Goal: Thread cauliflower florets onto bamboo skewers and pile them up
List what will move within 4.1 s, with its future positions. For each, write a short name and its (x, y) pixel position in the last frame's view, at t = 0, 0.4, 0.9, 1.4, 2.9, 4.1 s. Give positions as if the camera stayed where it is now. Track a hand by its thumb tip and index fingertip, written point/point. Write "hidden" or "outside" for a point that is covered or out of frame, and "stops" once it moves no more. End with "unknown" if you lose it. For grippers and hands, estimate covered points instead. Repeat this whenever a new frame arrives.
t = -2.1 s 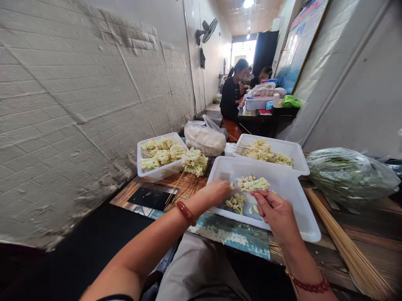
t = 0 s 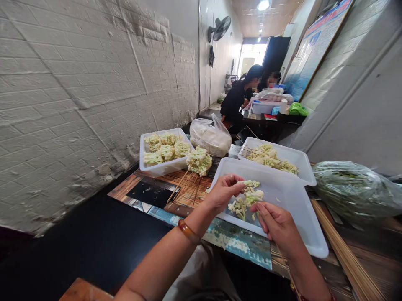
bamboo skewer with cauliflower: (254, 199) (255, 199) (255, 197) (251, 193) (260, 193) (269, 191)
cauliflower floret: (244, 185) (246, 187) (248, 189) (246, 187) (258, 184) hidden
left hand: (248, 184)/(245, 184) (251, 187)/(247, 187) (248, 183)/(252, 188) (245, 178)/(244, 188) (260, 184)/(263, 190) (241, 191)/(242, 195)
right hand: (257, 206)/(250, 212) (256, 206)/(251, 215) (260, 203)/(254, 213) (254, 205)/(252, 206) (260, 204)/(257, 211) (268, 204)/(263, 205)

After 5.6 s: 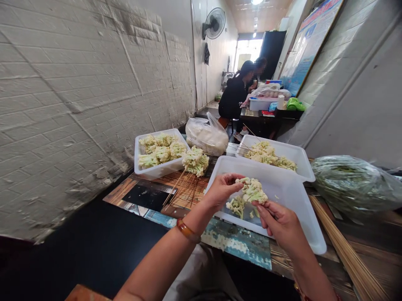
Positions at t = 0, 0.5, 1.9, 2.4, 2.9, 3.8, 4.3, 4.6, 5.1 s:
cauliflower floret: (242, 181) (245, 182) (241, 179) (242, 180) (243, 181) (244, 185) (247, 185) (250, 185) (255, 186)
left hand: (248, 185)/(247, 179) (244, 181)/(245, 182) (241, 177)/(243, 177) (242, 178)/(242, 182) (244, 180)/(242, 183) (244, 184)/(243, 186) (246, 184)/(247, 186) (245, 176)/(251, 184) (258, 187)/(251, 192)
right hand: (258, 207)/(252, 207) (257, 207)/(252, 208) (256, 204)/(253, 213) (257, 207)/(254, 217) (256, 207)/(255, 220) (255, 208)/(258, 223) (256, 204)/(254, 213) (260, 203)/(254, 205) (261, 210)/(255, 211)

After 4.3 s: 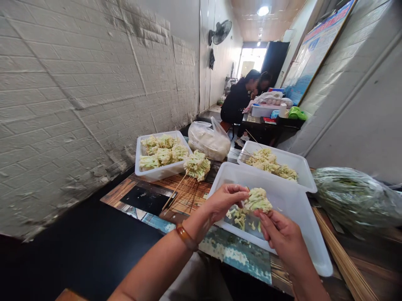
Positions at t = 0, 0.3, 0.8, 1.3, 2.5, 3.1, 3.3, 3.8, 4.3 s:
bamboo skewer with cauliflower: (258, 203) (261, 202) (261, 204) (267, 202) (278, 200) (266, 203) (263, 205) (258, 206) (258, 207)
cauliflower floret: (251, 194) (254, 194) (259, 196) hidden hidden hidden hidden hidden hidden
left hand: (250, 192)/(250, 194) (250, 184)/(254, 192) (263, 197)/(254, 202) (243, 188)/(242, 187) unknown
right hand: (259, 213)/(256, 223) (264, 213)/(256, 215) (264, 221)/(257, 220) (276, 220)/(268, 217) (283, 218)/(274, 215) (274, 223)/(266, 219) (269, 224)/(263, 221) (266, 224)/(259, 221) (265, 225)/(259, 223)

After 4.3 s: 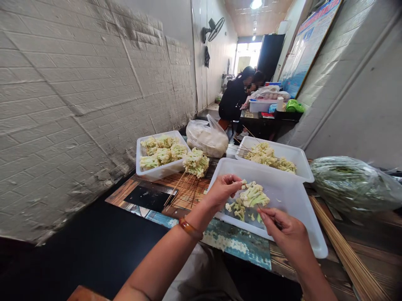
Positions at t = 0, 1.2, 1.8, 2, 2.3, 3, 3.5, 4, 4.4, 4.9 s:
bamboo skewer with cauliflower: (255, 198) (257, 193) (260, 191) (260, 190) (262, 189) (265, 189) (271, 189) (217, 164) (197, 157) (190, 159)
cauliflower floret: (244, 184) (250, 184) (255, 182) (257, 181) (260, 180) hidden hidden hidden hidden hidden
left hand: (246, 184)/(243, 186) (240, 174)/(244, 177) (238, 179)/(238, 176) (236, 187)/(237, 178) (239, 194)/(243, 188) (238, 194)/(242, 189) (235, 198)/(239, 188) (188, 194)/(194, 188) (185, 188)/(187, 192) (176, 181)/(176, 188)
right hand: (261, 214)/(256, 213) (264, 209)/(260, 211) (268, 208)/(263, 211) (270, 207)/(264, 207) (272, 207)/(264, 206) (272, 206)/(264, 206) (269, 210)/(270, 207) (205, 179)/(210, 178) (177, 160)/(187, 159) (171, 168)/(178, 171)

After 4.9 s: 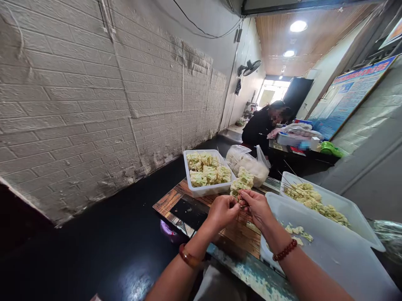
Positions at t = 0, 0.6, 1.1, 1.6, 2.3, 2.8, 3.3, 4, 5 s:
single bamboo skewer: hidden hidden hidden hidden hidden hidden hidden outside (346, 228)
left hand: (238, 205)/(237, 213) (236, 203)/(233, 209) (236, 199)/(232, 201) (336, 243)/(332, 237) (336, 264)/(332, 262) (337, 261)/(331, 260) (389, 290)/(385, 294) outside (328, 254)/(330, 264)
right hand: (238, 191)/(239, 194) (240, 198)/(239, 202) (311, 220)/(299, 215) outside outside unknown

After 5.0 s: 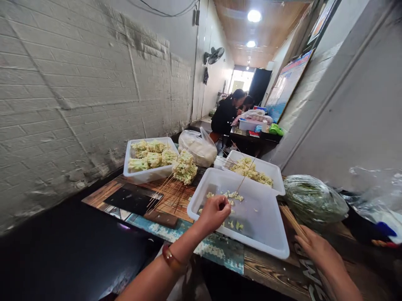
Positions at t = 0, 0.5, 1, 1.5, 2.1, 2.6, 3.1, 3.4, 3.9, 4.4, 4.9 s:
bundle of bamboo skewers: (305, 240) (308, 246) (311, 253) stops
single bamboo skewer: (241, 183) (254, 194) (245, 200) (262, 232) (265, 235) (263, 235) (256, 231) (250, 232) stops
small cauliflower floret: hidden hidden hidden hidden hidden (239, 189) (232, 187) (231, 191) stops
left hand: (227, 205)/(227, 212) (230, 213)/(231, 218) (230, 191)/(228, 197) (221, 190)/(221, 192) (232, 196)/(233, 198) (235, 190)/(242, 189) (233, 189)/(232, 189) (233, 192)/(232, 193) (234, 192)/(232, 194) stops
right hand: (296, 233)/(294, 230) (277, 208)/(270, 196) (241, 204)/(235, 205) (252, 196)/(248, 192) (253, 198)/(248, 194) (254, 199)/(249, 192) (241, 203)/(236, 197) (237, 205)/(232, 198) stops

